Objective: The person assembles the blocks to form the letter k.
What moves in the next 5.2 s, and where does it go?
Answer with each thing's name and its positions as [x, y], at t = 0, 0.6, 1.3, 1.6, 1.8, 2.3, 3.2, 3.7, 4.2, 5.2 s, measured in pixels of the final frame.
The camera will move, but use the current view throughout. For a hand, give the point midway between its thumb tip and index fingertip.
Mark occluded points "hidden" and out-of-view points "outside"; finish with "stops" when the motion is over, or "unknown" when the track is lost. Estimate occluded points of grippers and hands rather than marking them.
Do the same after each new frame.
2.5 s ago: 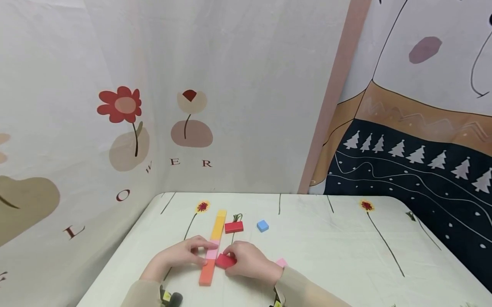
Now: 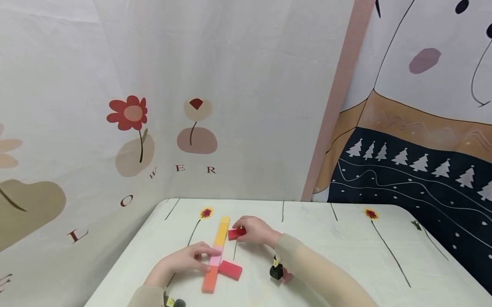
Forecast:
right hand: [227, 236] [228, 234] [229, 235] [229, 237] [229, 240] [227, 243] [226, 245] [226, 245] [225, 245] [238, 236]

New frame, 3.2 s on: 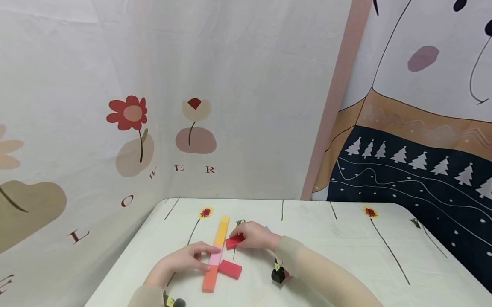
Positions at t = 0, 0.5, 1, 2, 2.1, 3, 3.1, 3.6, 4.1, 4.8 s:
right hand: [225, 244] [225, 244] [225, 244] [238, 235] [242, 235] [257, 231] [257, 231] [257, 233] [257, 234] [260, 231]

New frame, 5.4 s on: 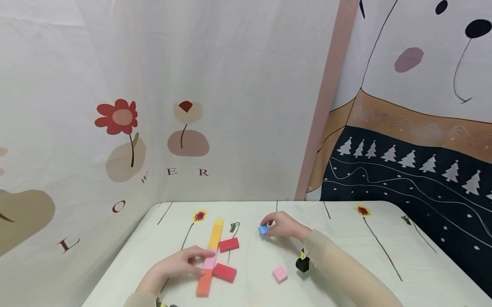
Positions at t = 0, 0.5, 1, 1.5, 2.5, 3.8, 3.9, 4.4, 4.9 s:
small blue square block: [264, 230] [264, 230] [261, 231] [258, 234] [254, 237] [250, 238] stops
right hand: [256, 232] [256, 231] [253, 232] [249, 236] [246, 239] [242, 240] stops

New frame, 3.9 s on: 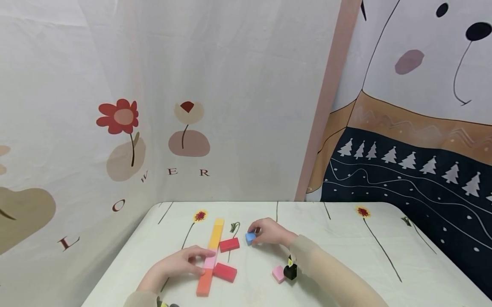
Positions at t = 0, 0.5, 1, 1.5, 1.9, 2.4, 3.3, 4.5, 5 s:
right hand: [242, 240] [242, 241] [241, 242] [239, 242] [237, 243] [237, 244] [235, 244] [261, 258] [271, 268]

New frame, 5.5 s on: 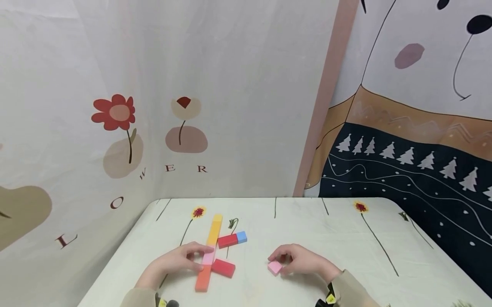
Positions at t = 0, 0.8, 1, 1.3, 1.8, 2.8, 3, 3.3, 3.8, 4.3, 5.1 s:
small pink square block: [275, 267] [275, 266] [275, 266] [272, 264] [268, 265] [263, 268] [262, 268] [260, 268] [256, 269] [252, 269] [243, 273]
right hand: [268, 268] [267, 268] [267, 268] [264, 266] [260, 267] [253, 272] [252, 272] [251, 272] [246, 272] [242, 273] [233, 277]

